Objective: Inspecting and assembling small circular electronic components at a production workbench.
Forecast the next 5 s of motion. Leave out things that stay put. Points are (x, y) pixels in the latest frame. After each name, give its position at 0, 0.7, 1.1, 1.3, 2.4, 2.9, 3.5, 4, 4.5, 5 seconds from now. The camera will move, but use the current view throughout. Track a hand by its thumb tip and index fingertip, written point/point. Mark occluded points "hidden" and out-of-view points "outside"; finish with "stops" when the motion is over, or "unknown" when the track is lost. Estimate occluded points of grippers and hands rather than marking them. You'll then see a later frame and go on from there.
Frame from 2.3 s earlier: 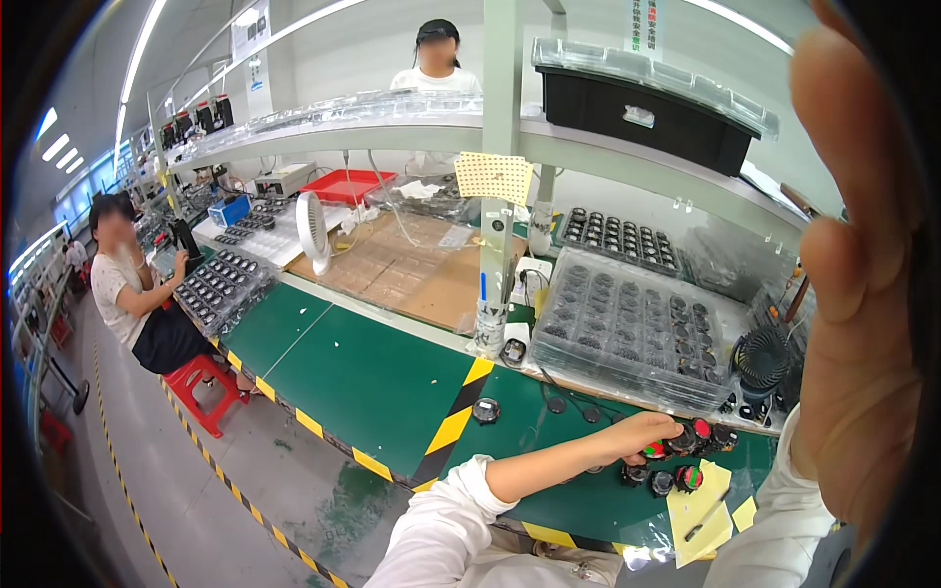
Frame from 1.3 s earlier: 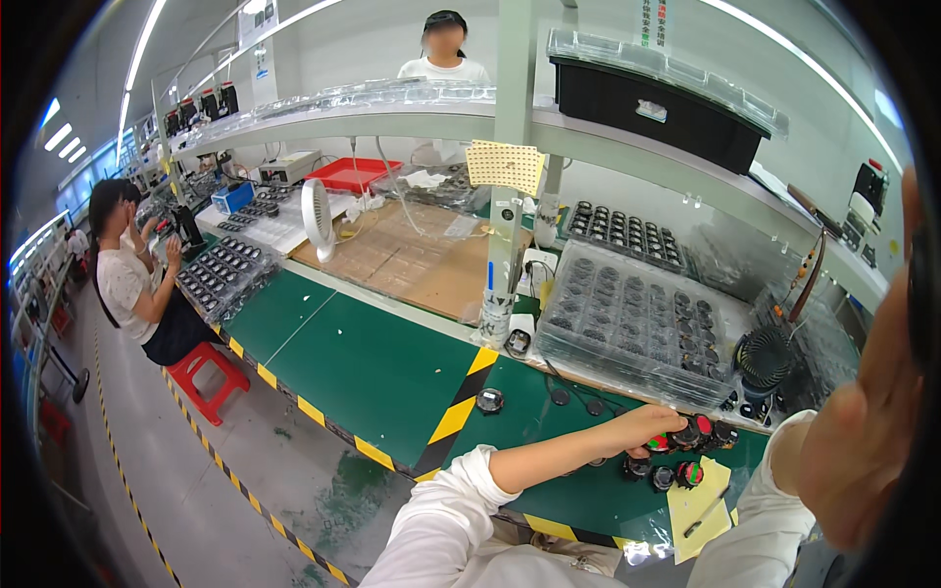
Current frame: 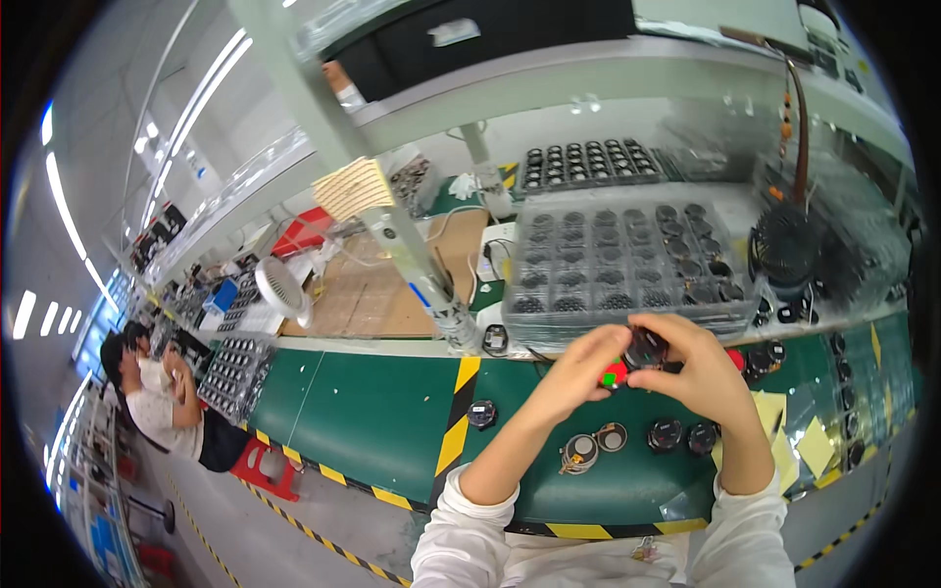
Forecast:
round black smartwatch body with loose screen: (612, 376) (591, 324) (594, 328) (591, 330) (591, 330) (613, 334) (617, 335) (615, 329) (624, 341) (608, 338)
round black smartwatch body: (644, 347) (651, 308) (647, 319) (637, 324) (647, 322) (651, 323) (658, 325) (667, 376) (675, 347) (661, 319)
left hand: (620, 328)/(632, 338) (587, 322)/(596, 295) (584, 319)/(603, 299) (578, 318)/(597, 298) (608, 345)/(589, 289) (616, 349)/(611, 290) (628, 359)/(605, 302) (591, 347)/(598, 286) (612, 363)/(608, 302) (600, 331)/(611, 305)
right hand: (637, 384)/(638, 318) (664, 308)/(648, 277) (658, 309)/(640, 294) (652, 321)/(631, 300) (644, 317)/(629, 299) (614, 358)/(626, 315) (620, 358)/(639, 320) (638, 379)/(646, 368) (635, 369)/(646, 345) (670, 311)/(650, 285)

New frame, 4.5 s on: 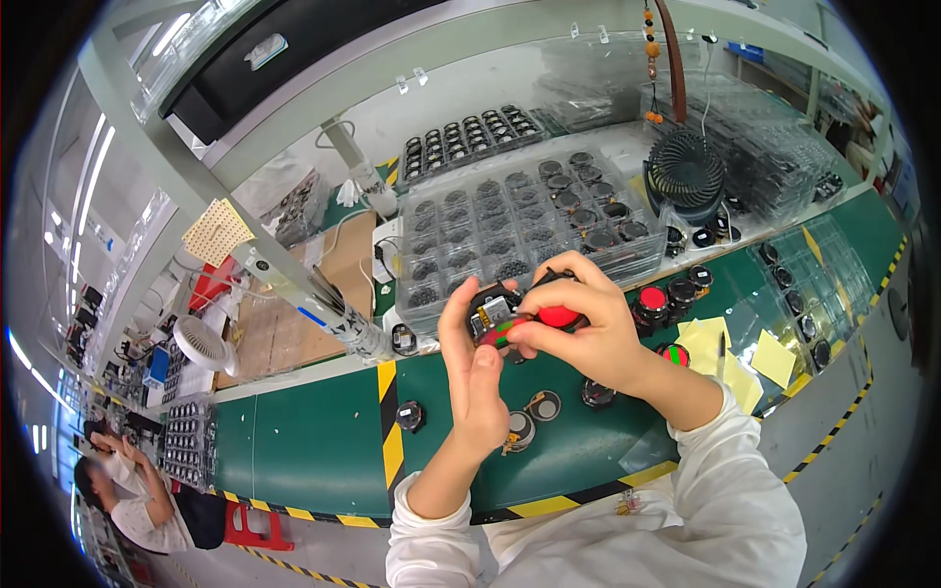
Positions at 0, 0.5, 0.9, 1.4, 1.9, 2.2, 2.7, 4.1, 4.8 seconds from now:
round black smartwatch body with loose screen: (494, 315) (489, 312) (480, 317) (489, 320) (483, 313) (484, 312) (479, 311) (477, 310) (466, 313)
round black smartwatch body: (557, 304) (539, 278) (533, 284) (536, 295) (529, 292) stops
left hand: (480, 344)/(466, 279) (477, 308)/(484, 278) (455, 302)/(477, 285) (469, 303)/(486, 288) (470, 307)/(481, 282) (469, 313)/(482, 277) (482, 319)/(477, 277) (468, 316)/(468, 276) (474, 312)/(454, 285)
right hand: (519, 340)/(523, 311) (546, 267)/(518, 245) (543, 255)/(520, 256) (534, 269)/(516, 268) (536, 278)/(512, 263) (539, 276)/(512, 262) (533, 295)/(509, 257) (548, 281)/(510, 255) (531, 318)/(518, 270)

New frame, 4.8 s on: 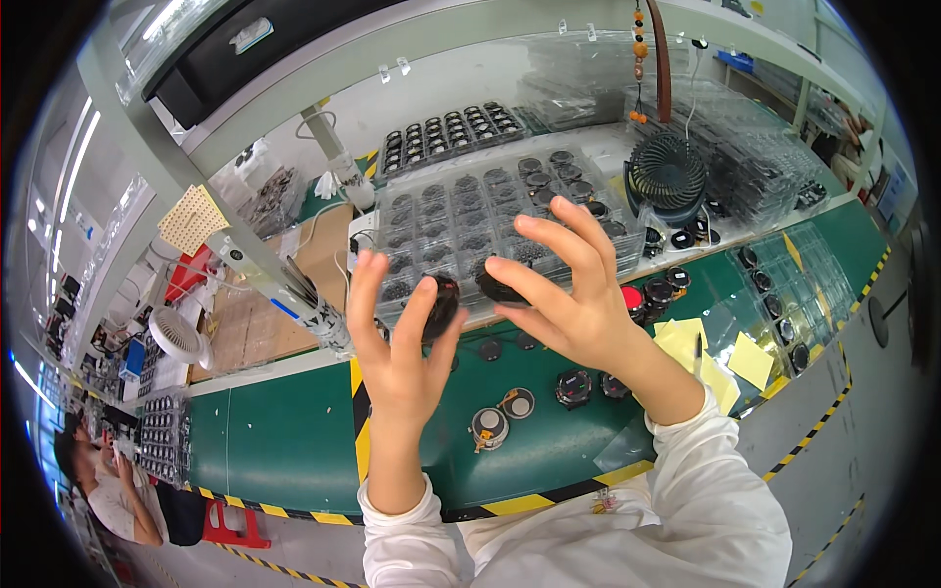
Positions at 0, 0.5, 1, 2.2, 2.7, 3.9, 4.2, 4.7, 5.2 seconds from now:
round black smartwatch body with loose screen: (440, 307) (444, 303) (443, 302) (437, 300) (432, 301) (432, 298) (393, 306) (357, 315) (478, 367)
round black smartwatch body: (503, 284) (502, 277) (503, 276) (506, 257) (500, 277) (495, 284) (485, 313) (548, 477) (551, 469)
left hand: (449, 307)/(428, 278) (458, 312)/(438, 276) (458, 313)/(435, 277) (459, 313)/(430, 274) (452, 314)/(420, 272) (454, 314)/(418, 267) (439, 319)/(366, 261) (339, 350)/(383, 258) (420, 390)/(492, 294)
right hand: (506, 314)/(494, 265) (504, 308)/(491, 256) (506, 307)/(493, 254) (511, 277)/(496, 222) (522, 273)/(485, 244) (498, 305)/(474, 255) (485, 352)/(465, 290) (563, 494)/(530, 475) (478, 398)/(488, 307)

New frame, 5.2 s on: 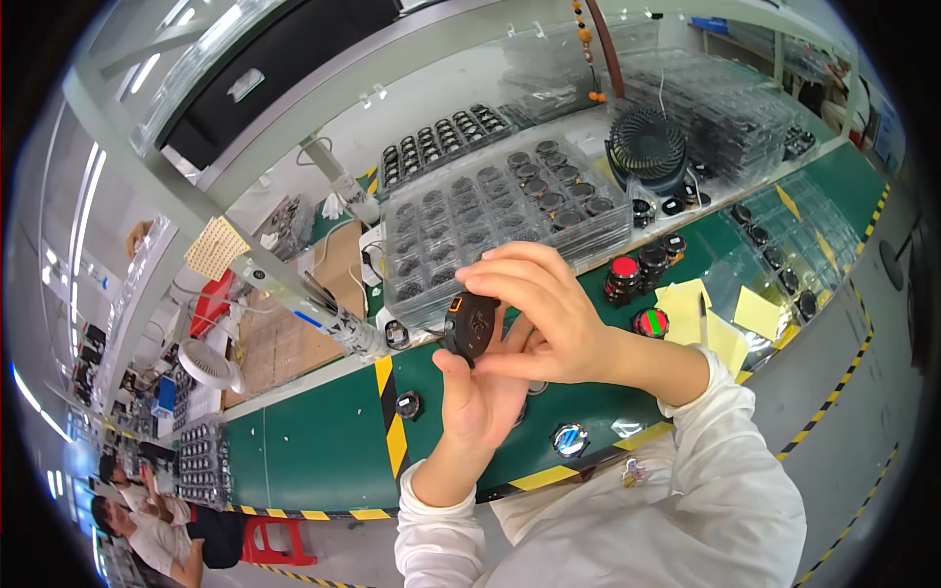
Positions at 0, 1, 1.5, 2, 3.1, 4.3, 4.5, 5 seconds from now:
round black smartwatch body with loose screen: (469, 325) (508, 311) (456, 291) (424, 401) (446, 400) hidden hidden hidden
round black smartwatch body: (582, 360) (582, 360) (582, 360) hidden (577, 352) (486, 296) (489, 300) (494, 294)
round black smartwatch body: hidden hidden hidden hidden (623, 335) (542, 269) stops
left hand: (426, 355)/(482, 271) (424, 332)/(516, 291) (477, 321)/(438, 276) (436, 420)/(417, 384) (581, 374)/(562, 333) (467, 286)/(486, 269) (472, 285)/(491, 270) (476, 283)/(494, 267)
right hand: (483, 364)/(474, 278) (501, 355)/(527, 297) (512, 334)/(503, 249) (515, 356)/(495, 295) (627, 361)/(609, 323) (551, 247)/(523, 249) (548, 252)/(527, 256) (547, 255)/(526, 255)

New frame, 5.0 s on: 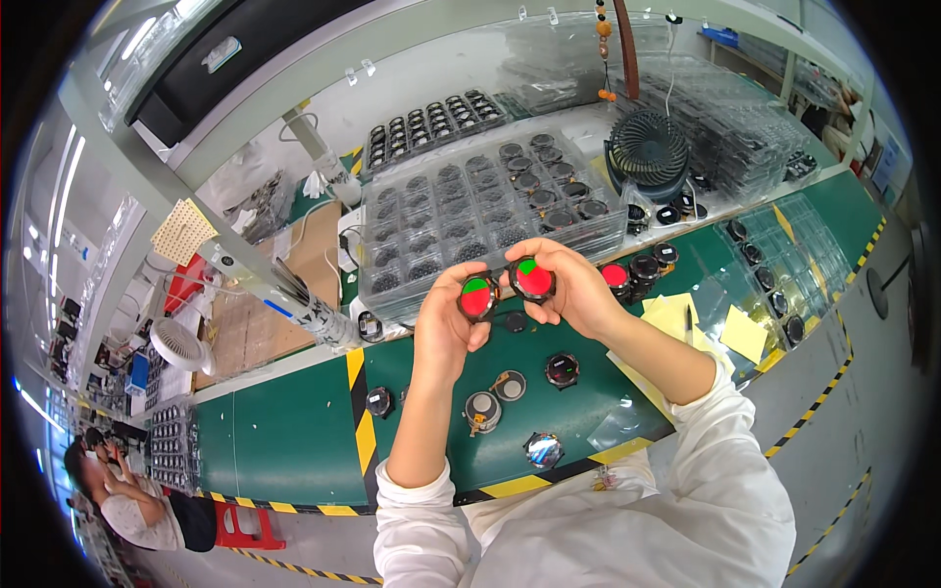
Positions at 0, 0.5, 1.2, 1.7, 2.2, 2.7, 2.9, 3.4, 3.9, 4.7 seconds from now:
round black smartwatch body: (476, 295) (473, 292) (471, 285) (474, 289) (477, 291) (480, 292) (477, 292) (473, 286) (459, 284) (475, 287)
left hand: (458, 283)/(478, 266) (469, 286)/(476, 265) (463, 295)/(467, 254) (472, 293)/(473, 258) (454, 288)/(475, 259) (462, 289)/(478, 261) (469, 289)/(476, 260) (485, 298)/(469, 256) (487, 305)/(454, 254) (479, 305)/(474, 264)
right hand: (537, 259)/(514, 257) (524, 272)/(510, 259) (538, 268)/(512, 241) (537, 264)/(514, 245) (534, 266)/(520, 252) (548, 254)/(525, 252) (550, 263)/(518, 245) (549, 264)/(515, 241) (523, 298)/(513, 236) (525, 291)/(514, 248)

